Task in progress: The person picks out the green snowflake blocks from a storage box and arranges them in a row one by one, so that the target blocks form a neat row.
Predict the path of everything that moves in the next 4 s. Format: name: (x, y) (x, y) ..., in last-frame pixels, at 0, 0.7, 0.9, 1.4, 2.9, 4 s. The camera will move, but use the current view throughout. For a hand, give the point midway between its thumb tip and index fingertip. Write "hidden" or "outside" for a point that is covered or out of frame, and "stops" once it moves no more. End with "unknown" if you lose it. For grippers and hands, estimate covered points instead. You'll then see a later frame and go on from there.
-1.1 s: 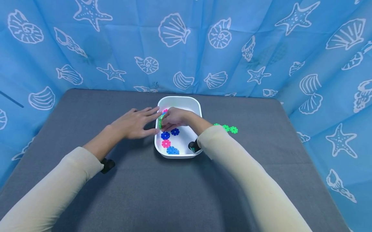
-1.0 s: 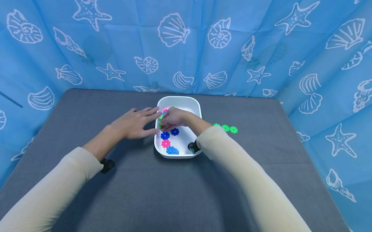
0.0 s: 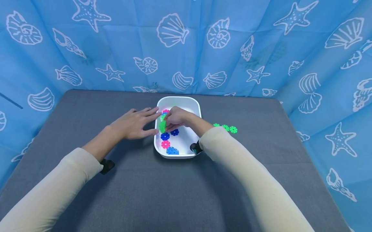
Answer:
green snowflake block: (163, 125) (173, 119) (181, 120) (211, 115) (241, 129) (241, 129)
right hand: (168, 122) (180, 117) (187, 117) (218, 113) (247, 128) (220, 104)

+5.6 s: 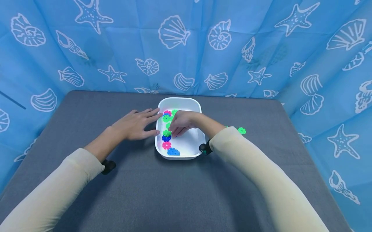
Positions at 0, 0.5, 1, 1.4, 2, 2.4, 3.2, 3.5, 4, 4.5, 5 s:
green snowflake block: (167, 133) (164, 131) (161, 130) (161, 129) (163, 129) (163, 129) (185, 127) (200, 121) (230, 121) (253, 128) (251, 130)
right hand: (172, 130) (169, 130) (166, 130) (165, 130) (166, 129) (170, 129) (191, 126) (205, 120) (235, 118) (258, 126) (258, 128)

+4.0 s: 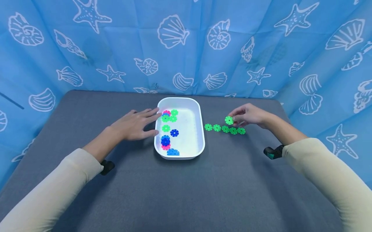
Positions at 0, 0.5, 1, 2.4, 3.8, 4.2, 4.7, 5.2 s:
green snowflake block: (229, 121) (252, 128) (250, 129) stops
right hand: (234, 118) (258, 126) (258, 128) (233, 100) (175, 120) (173, 125) (170, 125) (165, 127)

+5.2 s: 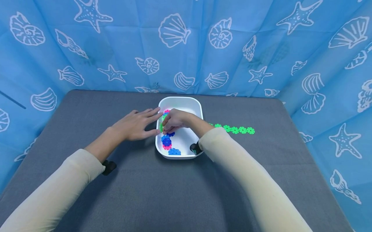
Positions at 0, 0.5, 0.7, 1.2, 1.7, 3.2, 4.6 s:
green snowflake block: (162, 127) (161, 128) (161, 127) (164, 129) (168, 127) (249, 119) (259, 130)
right hand: (166, 127) (164, 127) (164, 127) (169, 128) (173, 126) (256, 116) (266, 130)

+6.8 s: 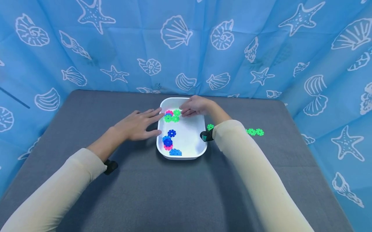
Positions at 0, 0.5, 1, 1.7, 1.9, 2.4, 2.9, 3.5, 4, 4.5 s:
green snowflake block: (168, 118) (168, 118) (166, 118) (164, 119) (163, 120) (163, 119) (164, 119) (167, 119) (188, 115) (223, 119)
right hand: (184, 108) (176, 115) (174, 115) (169, 119) (167, 119) (166, 121) (168, 120) (174, 119) (194, 114) (229, 117)

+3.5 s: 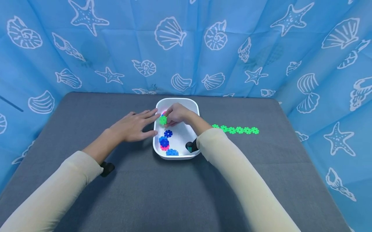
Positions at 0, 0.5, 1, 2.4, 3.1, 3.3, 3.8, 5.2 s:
green snowflake block: (163, 120) (184, 115) (218, 118) (264, 131) stops
right hand: (169, 119) (189, 114) (224, 116) (271, 129) (271, 126) (270, 116) (236, 96) (178, 110)

